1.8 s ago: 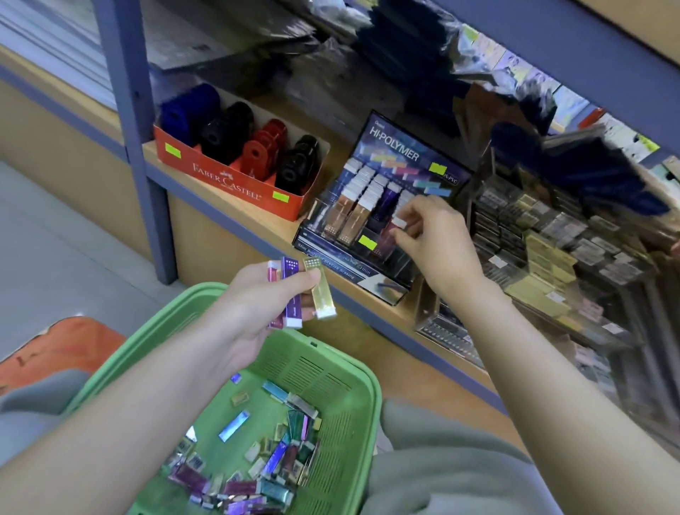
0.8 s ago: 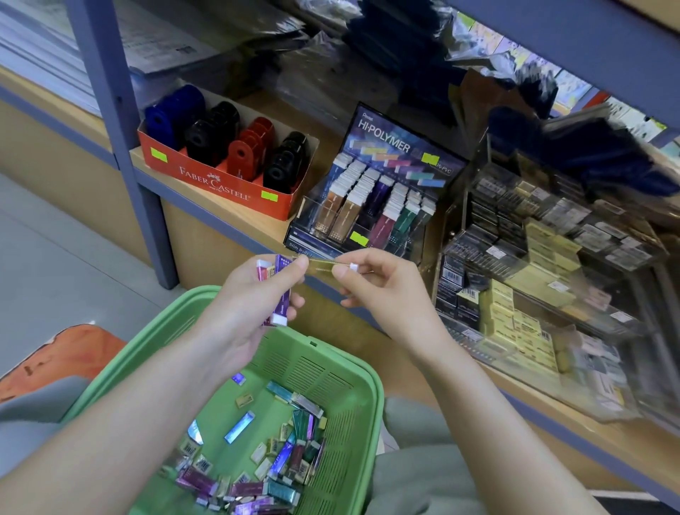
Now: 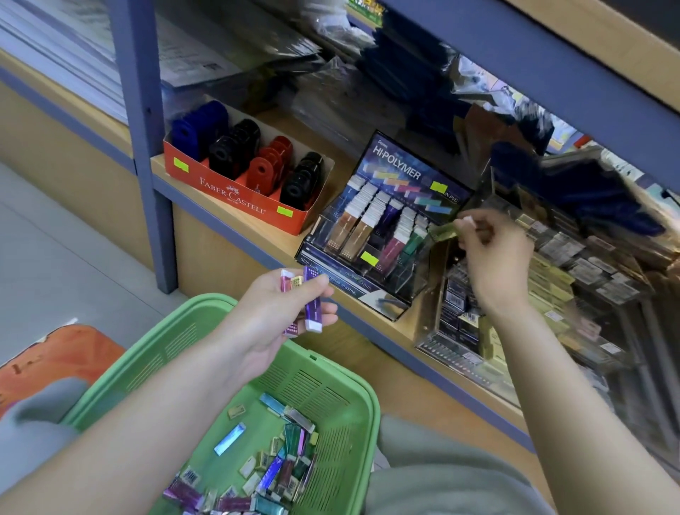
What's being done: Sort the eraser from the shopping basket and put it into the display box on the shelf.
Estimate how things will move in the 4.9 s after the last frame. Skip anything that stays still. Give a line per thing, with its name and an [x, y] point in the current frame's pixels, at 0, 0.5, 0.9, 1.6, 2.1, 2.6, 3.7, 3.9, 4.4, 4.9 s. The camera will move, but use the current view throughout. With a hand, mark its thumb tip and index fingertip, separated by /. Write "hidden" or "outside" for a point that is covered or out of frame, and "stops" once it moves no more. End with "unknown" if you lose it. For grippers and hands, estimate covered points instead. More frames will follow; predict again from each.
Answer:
gold slim eraser: [448, 229] [434, 235] [427, 244] [422, 254] hidden hidden [426, 252] stops
purple slim eraser: [312, 299] [318, 300] [321, 304] [322, 307] [321, 308] [329, 290] [423, 202] [402, 205] [390, 220] hidden
pink slim eraser: [288, 301] [295, 308] [299, 313] [299, 313] [298, 313] [299, 297] [293, 289] [296, 286] [293, 282] [294, 290]
small yellow eraser: [296, 282] [304, 301] [306, 304] [310, 310] [309, 309] [314, 279] [313, 277] [319, 268] [323, 266] [328, 274]
left hand: [328, 277]/[330, 283] [327, 290]/[324, 281] [331, 295]/[329, 287] [332, 297]/[329, 288] [330, 300]/[328, 290] [335, 281]/[333, 272] [327, 274]/[327, 264] [331, 267]/[333, 259] [329, 252]/[332, 255] [327, 270]/[329, 261]
right hand: [462, 216]/[457, 215] [442, 221]/[437, 216] [428, 237]/[431, 226] [409, 241]/[419, 226] [406, 244]/[414, 227] [423, 217]/[429, 200] [426, 192]/[424, 192] [405, 192]/[411, 189] [391, 203]/[395, 200] [375, 225]/[364, 212]

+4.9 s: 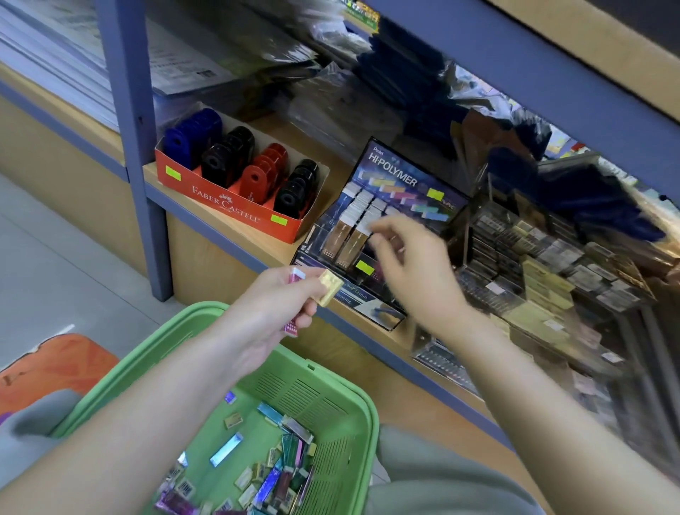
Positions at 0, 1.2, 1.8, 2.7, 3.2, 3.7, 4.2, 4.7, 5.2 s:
pink slim eraser: [292, 304] [403, 373] [420, 384] [426, 260] [395, 258] [391, 262] [420, 261] hidden hidden
small yellow eraser: [327, 288] [544, 371] [540, 383] hidden hidden hidden hidden hidden hidden
green shopping basket: [235, 427] [235, 427] [235, 427] [235, 427] [235, 427] [235, 427] [235, 427] [259, 437] [251, 447]
blue slim eraser: hidden hidden hidden [189, 443] [189, 443] [189, 443] [189, 443] [189, 443] [150, 469]
left hand: [327, 283]/[329, 273] [429, 381]/[441, 376] [445, 392]/[456, 384] [404, 245]/[420, 225] [363, 248]/[380, 223] [353, 249]/[375, 221] [156, 371]/[169, 347] [100, 401]/[117, 385] [92, 406]/[109, 392]
right hand: [376, 236]/[365, 222] [538, 373]/[541, 356] [543, 362]/[530, 354] [440, 267]/[443, 265] [412, 240]/[405, 234] [395, 255]/[399, 232] [261, 383]/[256, 363] [188, 465]/[192, 446] [143, 493]/[154, 485]

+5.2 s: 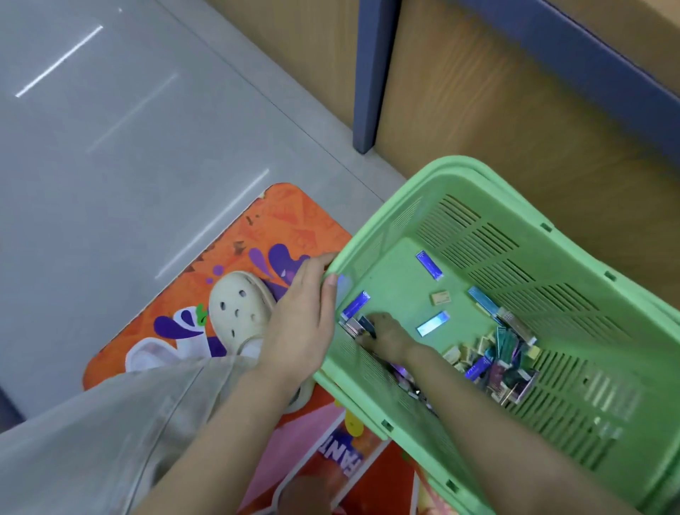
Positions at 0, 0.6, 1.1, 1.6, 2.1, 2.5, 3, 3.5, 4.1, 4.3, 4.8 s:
blue slim eraser: [367, 326] [381, 319] [436, 297] [414, 341] [418, 340] [416, 334] [419, 343] [431, 363] [408, 383] [406, 378] [433, 405]
small yellow eraser: hidden hidden [412, 319] [378, 319] [384, 330] [384, 327] [388, 336] [398, 348] [380, 359] hidden hidden
pink slim eraser: hidden hidden hidden hidden hidden hidden hidden hidden [433, 387] [441, 353] [440, 394]
left hand: [334, 272]/[344, 257] [322, 280]/[330, 259] [423, 307]/[427, 309] [396, 296]/[408, 302] [403, 311]/[408, 313] [401, 310]/[409, 315] [405, 320]/[413, 325] [423, 333]/[422, 338] [403, 350]/[406, 354] [410, 345]/[406, 341] [442, 335]/[452, 350]
right hand: [357, 338]/[366, 335] [369, 319]/[370, 326] [432, 297]/[410, 291] [415, 330]/[407, 329] [444, 409]/[438, 369] [444, 418]/[431, 372] [432, 390]/[424, 381] [443, 415]/[432, 396] [425, 392]/[420, 383] [430, 343]/[426, 356] [447, 357]/[421, 324]

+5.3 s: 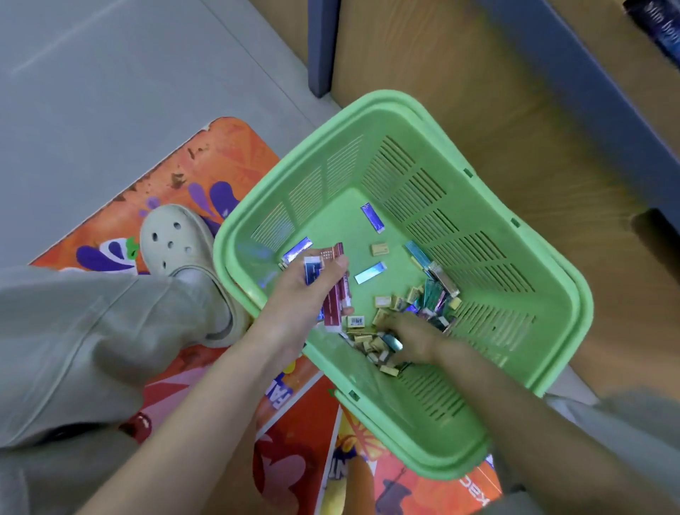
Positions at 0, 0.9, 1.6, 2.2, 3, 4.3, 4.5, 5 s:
blue slim eraser: [314, 285] [318, 280] [305, 296] [397, 316] [648, 111] outside [640, 45] [615, 75]
silver slim eraser: hidden hidden [400, 298] [522, 331] outside outside stops
pink slim eraser: hidden hidden [374, 319] [540, 469] hidden hidden hidden hidden
pink slim eraser: [331, 297] [333, 293] [321, 303] [438, 301] outside outside outside [678, 101]
rose-gold slim eraser: hidden hidden hidden [425, 289] outside outside outside [654, 56]
pink slim eraser: [343, 281] [346, 285] hidden hidden hidden [596, 174] [581, 159] [556, 182]
left hand: [344, 253]/[349, 259] [350, 255]/[350, 263] [333, 262]/[335, 271] [494, 306]/[480, 320] outside outside outside outside
right hand: [385, 364]/[378, 327] [370, 359]/[369, 347] [376, 289]/[378, 280] [535, 299]/[500, 273] outside outside unknown

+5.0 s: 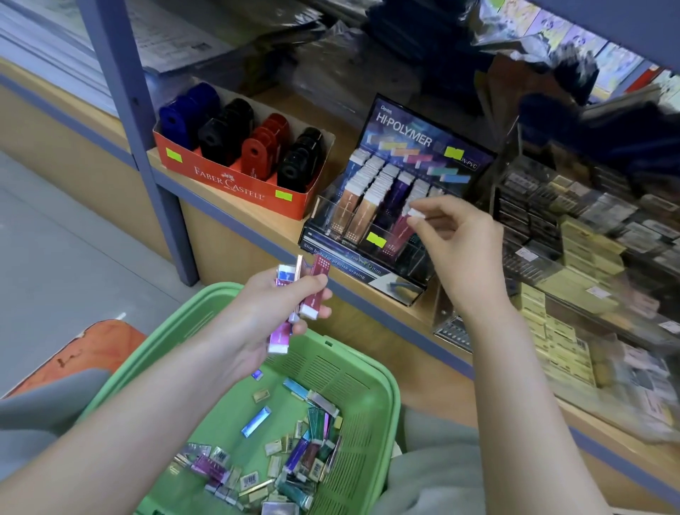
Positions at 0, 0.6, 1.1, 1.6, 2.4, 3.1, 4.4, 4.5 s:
blue slim eraser: [285, 282] [291, 275] [286, 270] [295, 281] [294, 281] [286, 277] [288, 296] [292, 296]
pink slim eraser: [316, 287] [327, 281] [326, 297] [424, 214] [398, 236] stops
rose-gold slim eraser: [296, 273] [307, 269] [303, 266] [310, 286] [316, 288] [343, 272] [451, 222] [442, 232]
left hand: [326, 277]/[323, 283] [336, 273]/[333, 274] [336, 274]/[328, 285] [341, 284]/[336, 291] [328, 268]/[339, 280] [333, 270]/[328, 284] [316, 297]/[329, 290] [323, 297]/[333, 290]
right hand: [412, 215]/[407, 201] [350, 244]/[340, 242] [319, 314]/[325, 313] [428, 205]/[429, 203] [405, 224]/[409, 206] [367, 279]/[364, 279] [463, 211]/[459, 201] [449, 219]/[446, 209]

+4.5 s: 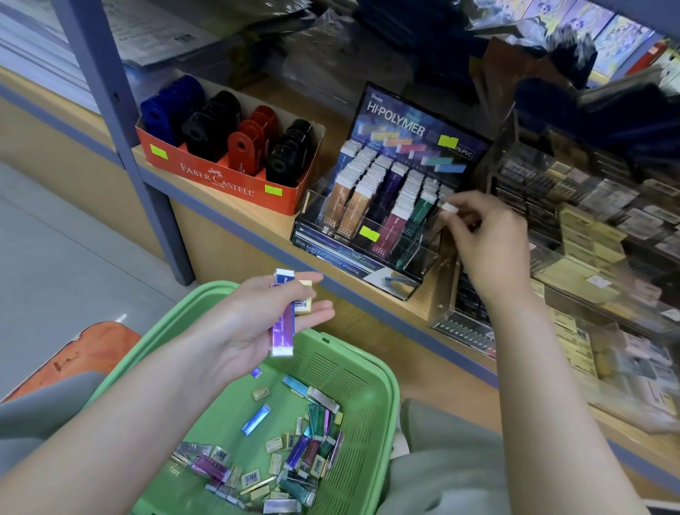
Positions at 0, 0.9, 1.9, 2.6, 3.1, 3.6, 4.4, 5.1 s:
blue slim eraser: [284, 294] [287, 287] [390, 362] [438, 372] [442, 346] [380, 309] [324, 260] [311, 243]
small yellow eraser: [303, 296] [337, 293] [573, 350] [575, 358] [604, 374] [604, 374] hidden hidden
pink slim eraser: [283, 326] [273, 345] [380, 364] [429, 373] [446, 373] [396, 345] [457, 199] [445, 184]
left hand: [316, 294]/[326, 287] [342, 275]/[330, 289] [393, 342]/[411, 354] [445, 350]/[460, 356] [453, 357]/[471, 354] [385, 314]/[403, 326] [324, 257]/[351, 265] [311, 239]/[339, 243]
right hand: [445, 210]/[441, 200] [313, 314]/[306, 273] [581, 336]/[579, 337] [567, 357]/[572, 342] [449, 364]/[457, 334] [388, 351]/[402, 343] [442, 199]/[473, 174] [467, 164]/[463, 163]

